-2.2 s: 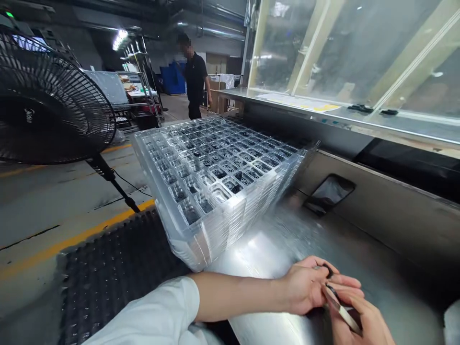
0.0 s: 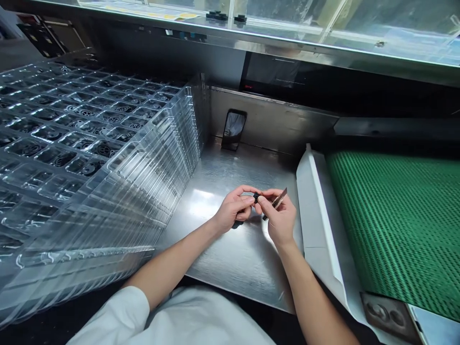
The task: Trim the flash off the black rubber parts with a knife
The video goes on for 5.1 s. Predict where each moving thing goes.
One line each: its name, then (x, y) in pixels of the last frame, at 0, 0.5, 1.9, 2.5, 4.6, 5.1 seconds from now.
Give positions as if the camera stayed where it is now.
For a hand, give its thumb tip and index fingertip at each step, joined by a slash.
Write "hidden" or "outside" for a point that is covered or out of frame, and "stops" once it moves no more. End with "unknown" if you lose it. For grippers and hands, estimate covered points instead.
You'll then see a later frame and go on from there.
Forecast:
small metal trimming knife: (278, 199) hidden (260, 199) (270, 202) hidden hidden
black rubber part: (257, 196) (249, 190) (252, 191) (244, 197) hidden hidden
left hand: (257, 199)/(259, 194) (251, 191)/(251, 186) (254, 193)/(254, 188) (248, 188)/(243, 193) unknown
right hand: (259, 197)/(264, 196) (267, 196)/(260, 195) (261, 197)/(257, 205) (260, 196)/(259, 201) unknown

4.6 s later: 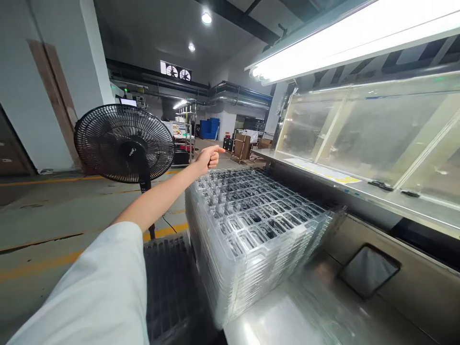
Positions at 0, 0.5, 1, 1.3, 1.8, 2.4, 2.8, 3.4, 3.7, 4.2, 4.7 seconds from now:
left hand: (221, 144)/(224, 151) (228, 158)/(228, 165) (254, 179)/(260, 181) outside outside outside outside outside outside outside outside

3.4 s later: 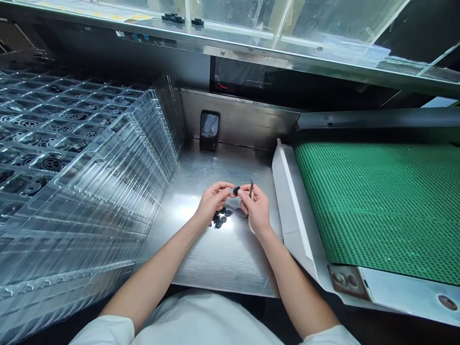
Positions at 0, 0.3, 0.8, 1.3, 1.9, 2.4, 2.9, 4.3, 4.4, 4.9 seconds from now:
small metal trimming knife: (252, 192) (250, 192) (248, 194) (252, 191) (248, 191) (235, 191) (238, 193) (241, 191) (241, 190) (250, 195)
black rubber part: (236, 191) (234, 192) (232, 195) (234, 191) (232, 191) (227, 186) (228, 186) (230, 187) (230, 187) (233, 192)
right hand: (239, 190)/(241, 191) (237, 190)/(238, 193) (237, 192)/(234, 189) (238, 190)/(240, 186) (240, 189)/(237, 187) (238, 193)/(233, 197) (239, 193)/(235, 198) (242, 191)/(237, 195) (239, 191)/(236, 195) (244, 190)/(242, 198)

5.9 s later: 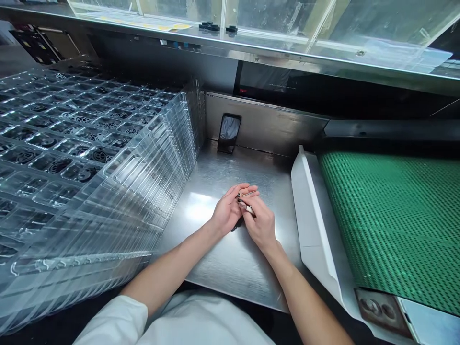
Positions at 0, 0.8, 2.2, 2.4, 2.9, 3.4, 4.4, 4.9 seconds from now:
small metal trimming knife: (246, 207) (264, 203) (260, 201) (262, 203) (262, 203) (262, 199) (272, 208) (272, 211)
left hand: (242, 187)/(246, 187) (253, 192)/(252, 198) (252, 195)/(253, 188) (252, 195)/(253, 188) (250, 193)/(253, 187) (251, 193)/(254, 188) (256, 196)/(250, 196) (254, 199)/(252, 199)
right hand: (244, 205)/(238, 202) (252, 198)/(248, 204) (258, 200)/(254, 203) (259, 200)/(255, 203) (260, 200)/(255, 204) stops

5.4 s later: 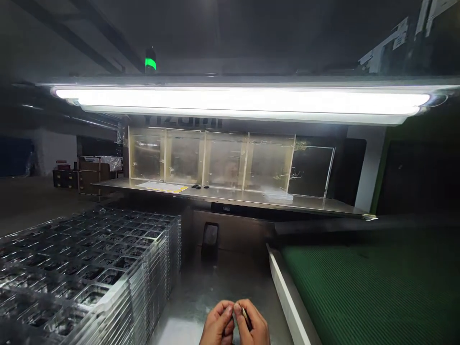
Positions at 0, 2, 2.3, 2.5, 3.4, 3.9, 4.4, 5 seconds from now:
small metal trimming knife: (247, 318) hidden (231, 317) (242, 313) (250, 307) hidden hidden hidden
left hand: (229, 305)/(232, 311) (31, 228)/(49, 228) (55, 242)/(74, 235) outside (222, 309)/(210, 312) (359, 280)/(353, 278) (345, 252)/(339, 246) (338, 249)/(332, 245)

